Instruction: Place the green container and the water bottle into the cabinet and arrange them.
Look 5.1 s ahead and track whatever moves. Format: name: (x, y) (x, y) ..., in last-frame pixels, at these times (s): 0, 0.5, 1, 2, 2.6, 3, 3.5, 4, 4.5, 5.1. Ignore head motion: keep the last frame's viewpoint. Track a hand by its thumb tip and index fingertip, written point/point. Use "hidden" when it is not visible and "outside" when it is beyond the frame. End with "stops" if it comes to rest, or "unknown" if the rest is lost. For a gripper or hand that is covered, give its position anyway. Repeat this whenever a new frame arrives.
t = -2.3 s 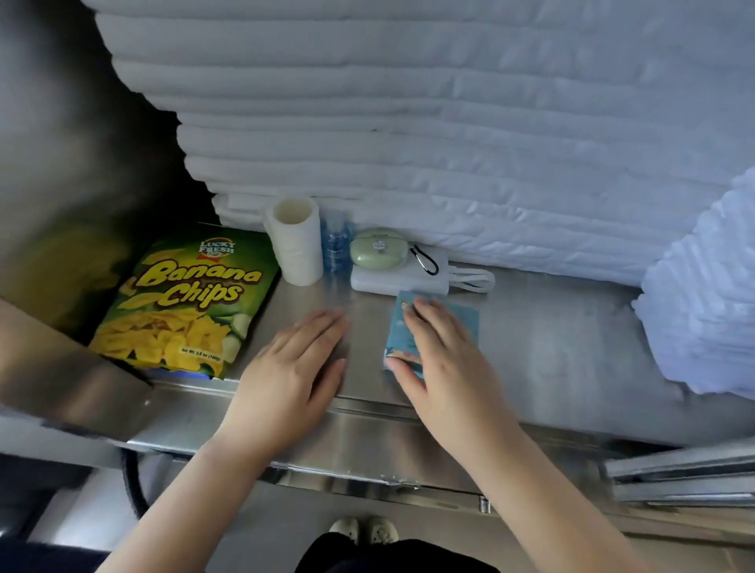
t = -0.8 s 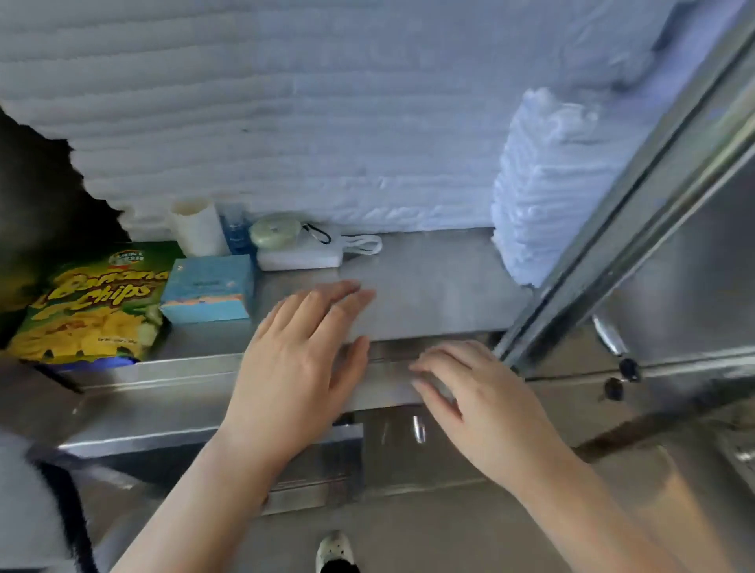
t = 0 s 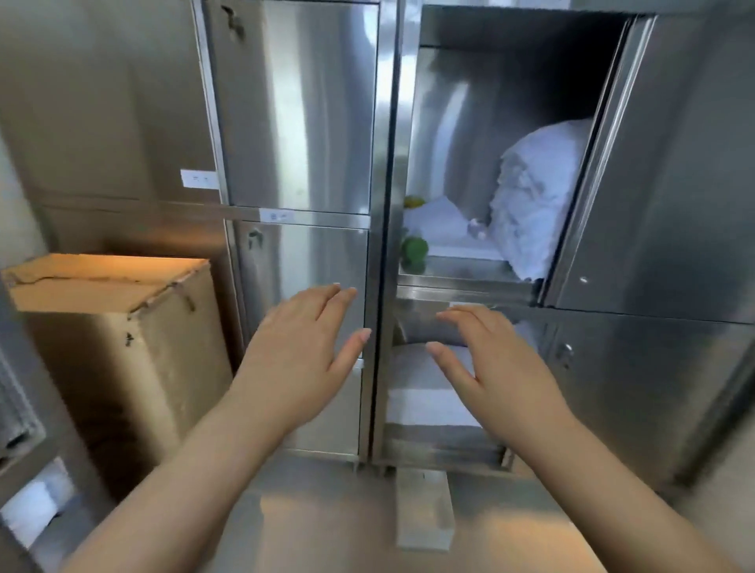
round green container in plastic wrap: (414, 249) (414, 249) (414, 249) (420, 252) (433, 260) (434, 259) (432, 265) (429, 259) (427, 259) (437, 283)
clear water bottle with purple label: (477, 228) (477, 228) (477, 228) (477, 228) (477, 228) (477, 228) (477, 228) (481, 230) (477, 240) (474, 257)
left hand: (368, 325)/(355, 285) (443, 255)/(441, 237) (447, 250)/(440, 231) (426, 258)/(418, 241) (438, 270)/(430, 253) (438, 248)/(431, 241) (448, 254)/(441, 251) (445, 251)/(439, 249) (445, 258)/(436, 247) (461, 279)/(449, 264)
right hand: (430, 344)/(433, 315) (479, 256)/(483, 243) (492, 247)/(490, 244) (430, 254)/(428, 238) (448, 259)/(444, 246) (461, 251)/(453, 241) (472, 235)/(477, 225) (475, 243)/(473, 239) (479, 250)/(477, 247) (479, 250)/(477, 242)

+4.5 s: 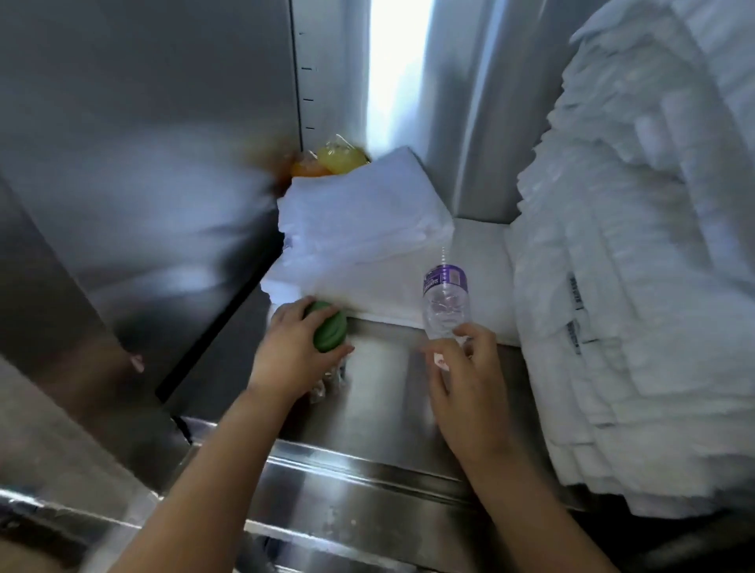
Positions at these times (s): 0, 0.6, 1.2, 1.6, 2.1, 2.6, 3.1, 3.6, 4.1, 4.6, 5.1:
round green container in plastic wrap: (321, 327) (240, 532) hidden hidden hidden hidden hidden hidden hidden hidden hidden
clear water bottle with purple label: (446, 301) (394, 434) hidden hidden hidden hidden hidden hidden hidden hidden hidden
left hand: (346, 350)/(333, 311) outside/(259, 505) unknown
right hand: (435, 358)/(430, 348) (386, 464)/(378, 437) unknown

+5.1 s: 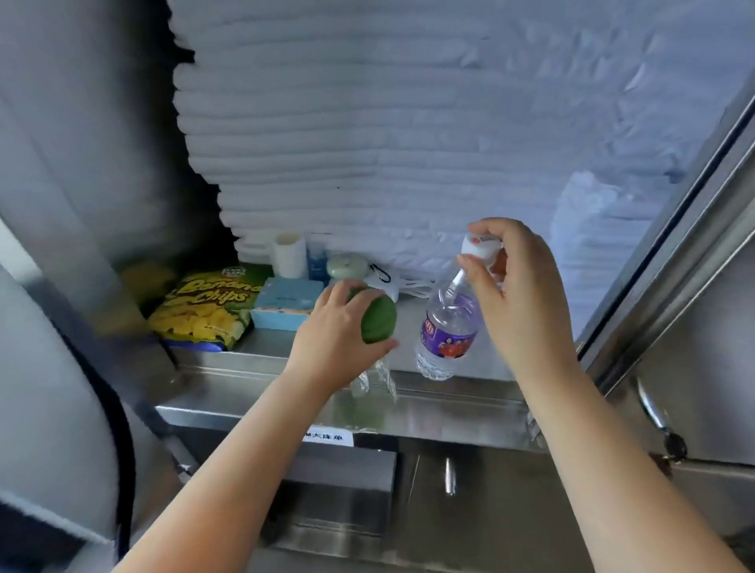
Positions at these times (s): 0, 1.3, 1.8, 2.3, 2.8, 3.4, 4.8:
round green container in plastic wrap: (367, 315) (362, 319) (357, 317) (350, 320) (377, 323) (380, 328) (337, 312)
clear water bottle with purple label: (452, 319) (463, 252) (458, 249) stops
left hand: (398, 341)/(382, 291) (380, 349)/(370, 310) (377, 345)/(372, 299) (305, 323)/(327, 295) (330, 331)/(368, 321) (356, 330)/(372, 314) (341, 364)/(346, 325)
right hand: (462, 257)/(471, 231) (447, 279)/(474, 270) (423, 324)/(443, 296) (368, 334)/(365, 303) (381, 336)/(393, 316) (391, 353)/(392, 325) (399, 363)/(407, 344)

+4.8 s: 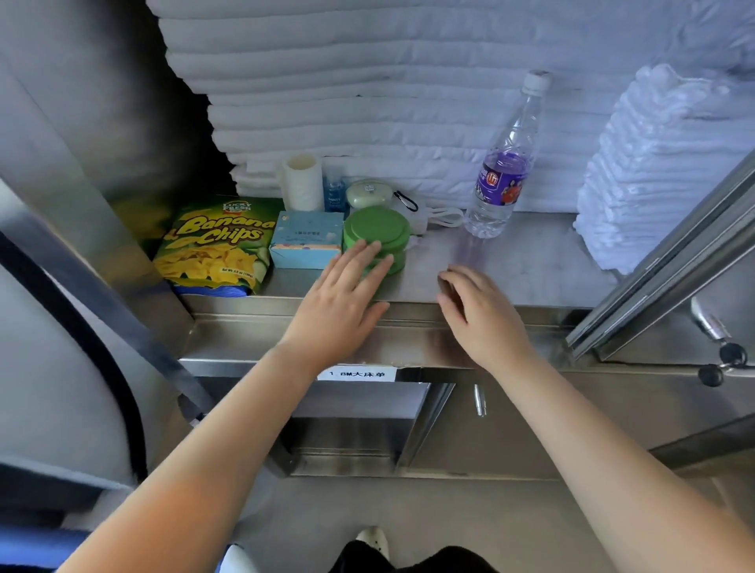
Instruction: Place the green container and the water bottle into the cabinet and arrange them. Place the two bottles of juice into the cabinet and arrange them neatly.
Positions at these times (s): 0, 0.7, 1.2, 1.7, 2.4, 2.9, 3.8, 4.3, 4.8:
left hand: (382, 302)/(383, 260) outside unknown
right hand: (441, 297)/(445, 277) outside unknown

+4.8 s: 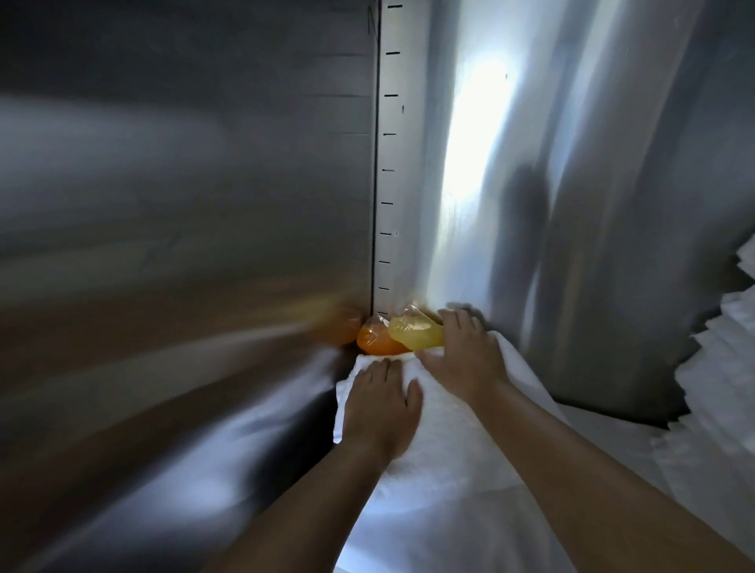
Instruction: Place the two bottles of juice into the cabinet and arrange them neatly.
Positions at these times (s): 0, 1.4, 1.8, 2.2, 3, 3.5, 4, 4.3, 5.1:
yellow juice bottle: (418, 331) (416, 340) (400, 351) (399, 356) (397, 352) (358, 354) (355, 355) (358, 354) (364, 348)
orange juice bottle: (380, 337) (380, 337) (380, 337) (380, 337) (380, 337) (380, 337) (384, 327) (412, 327) (424, 352)
left hand: (411, 373)/(397, 350) (420, 382)/(368, 327) (421, 386)/(380, 322) (417, 388)/(378, 349) (403, 391)/(371, 336) (381, 389)/(327, 348) (376, 390)/(327, 349) (381, 387)/(330, 350) (382, 386)/(334, 349)
right hand: (417, 345)/(441, 314) (414, 340)/(419, 311) (430, 363)/(400, 319) (431, 320)/(432, 300) (420, 325)/(424, 291) (397, 341)/(402, 315) (374, 338)/(381, 315) (402, 331)/(424, 284) (421, 366)/(450, 333)

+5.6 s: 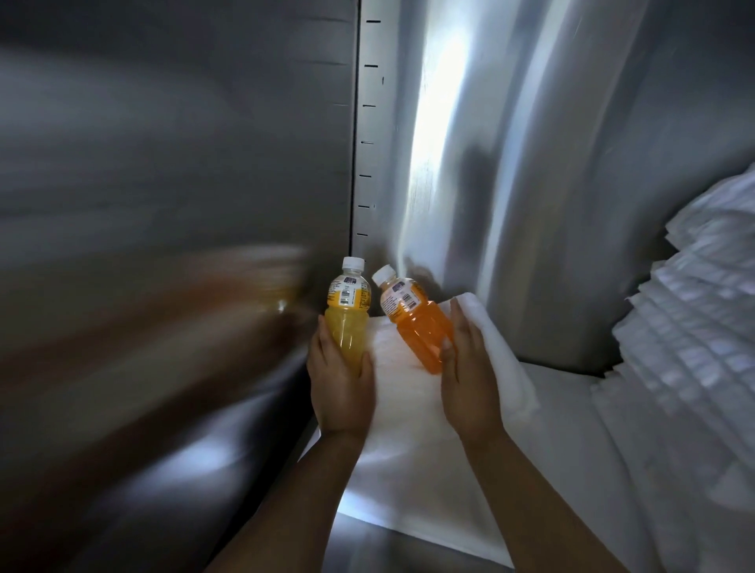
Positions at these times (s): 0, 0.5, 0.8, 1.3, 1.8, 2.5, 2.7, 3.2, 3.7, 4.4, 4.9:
yellow juice bottle: (348, 315) (348, 316) (349, 314) (347, 315) (355, 313) (366, 317) (362, 331) (305, 493) outside hidden hidden
orange juice bottle: (419, 321) (404, 326) (435, 309) (412, 323) (440, 316) (436, 343) (467, 361) (615, 533) hidden hidden hidden
left hand: (367, 349)/(320, 316) (368, 350)/(320, 317) (369, 352)/(321, 315) (367, 351)/(320, 318) (369, 352)/(325, 315) (371, 355)/(336, 308) (364, 372)/(328, 324) (329, 542)/(284, 502) outside unknown
right hand: (443, 336)/(451, 301) (397, 354)/(425, 318) (433, 310)/(454, 305) (442, 349)/(429, 306) (453, 319)/(469, 316) (430, 351)/(450, 307) (434, 381)/(451, 328) (445, 425)/(484, 384) outside unknown

